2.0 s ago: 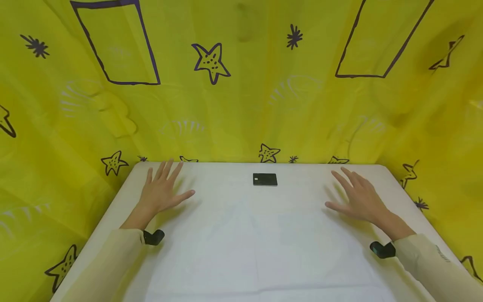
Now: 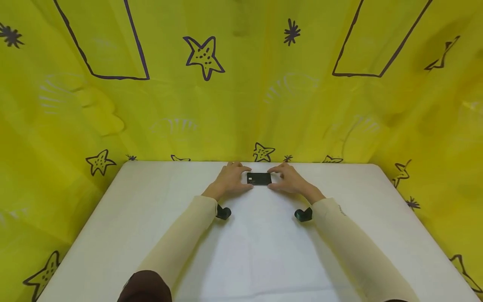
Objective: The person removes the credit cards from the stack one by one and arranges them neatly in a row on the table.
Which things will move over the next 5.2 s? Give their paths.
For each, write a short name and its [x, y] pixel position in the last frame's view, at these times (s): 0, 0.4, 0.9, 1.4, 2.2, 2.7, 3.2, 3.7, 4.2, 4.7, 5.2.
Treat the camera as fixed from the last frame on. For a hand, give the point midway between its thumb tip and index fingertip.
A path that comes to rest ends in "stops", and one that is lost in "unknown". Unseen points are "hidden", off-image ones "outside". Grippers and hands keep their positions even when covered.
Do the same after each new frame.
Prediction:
black credit card: [259, 179] [259, 178] [259, 178] [259, 179] [256, 172] [246, 173] [228, 179] [214, 185] [206, 189] [200, 195] [195, 198]
left hand: [256, 178] [255, 179] [255, 180] [254, 180] [250, 173] [239, 175] [221, 180] [206, 186] [198, 191] [192, 197] [187, 199]
right hand: [272, 180] [272, 180] [272, 180] [272, 180] [269, 174] [260, 175] [242, 181] [227, 186] [219, 191] [213, 196] [207, 199]

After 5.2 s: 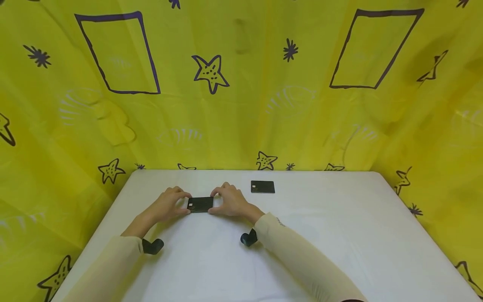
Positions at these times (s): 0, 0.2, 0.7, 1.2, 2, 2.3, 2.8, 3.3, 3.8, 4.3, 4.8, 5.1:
left hand: [193, 205] [193, 206] [192, 206] [192, 206] [192, 206] [192, 206] [192, 206] [193, 207] [194, 199] [197, 192] [199, 190] [203, 188]
right hand: [212, 205] [212, 205] [211, 206] [211, 206] [212, 206] [211, 206] [211, 206] [211, 206] [213, 203] [216, 196] [220, 193] [225, 190]

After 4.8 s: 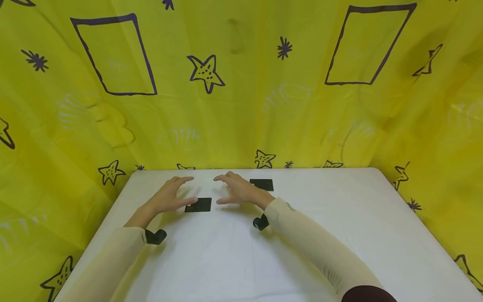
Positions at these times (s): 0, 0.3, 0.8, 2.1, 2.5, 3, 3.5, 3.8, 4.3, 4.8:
left hand: [198, 189] [201, 187] [213, 185] [244, 183] [250, 183] [254, 183] stops
right hand: [218, 192] [223, 189] [234, 187] [266, 182] [270, 181] [270, 182] [268, 181] [270, 184] stops

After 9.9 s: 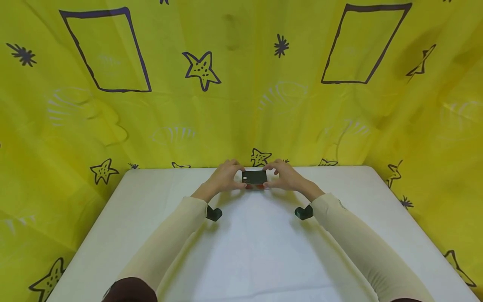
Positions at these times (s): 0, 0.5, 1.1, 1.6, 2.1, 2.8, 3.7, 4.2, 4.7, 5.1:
black credit card: [254, 177] [252, 178] [245, 181] [240, 183] [237, 184] [232, 187] [227, 191] [226, 194] [224, 197] [222, 198]
left hand: [249, 179] [246, 181] [240, 183] [235, 185] [231, 187] [226, 190] [222, 194] [220, 197] [218, 200] [216, 201]
right hand: [267, 179] [264, 180] [259, 183] [254, 184] [250, 186] [245, 188] [240, 192] [239, 195] [237, 198] [235, 200]

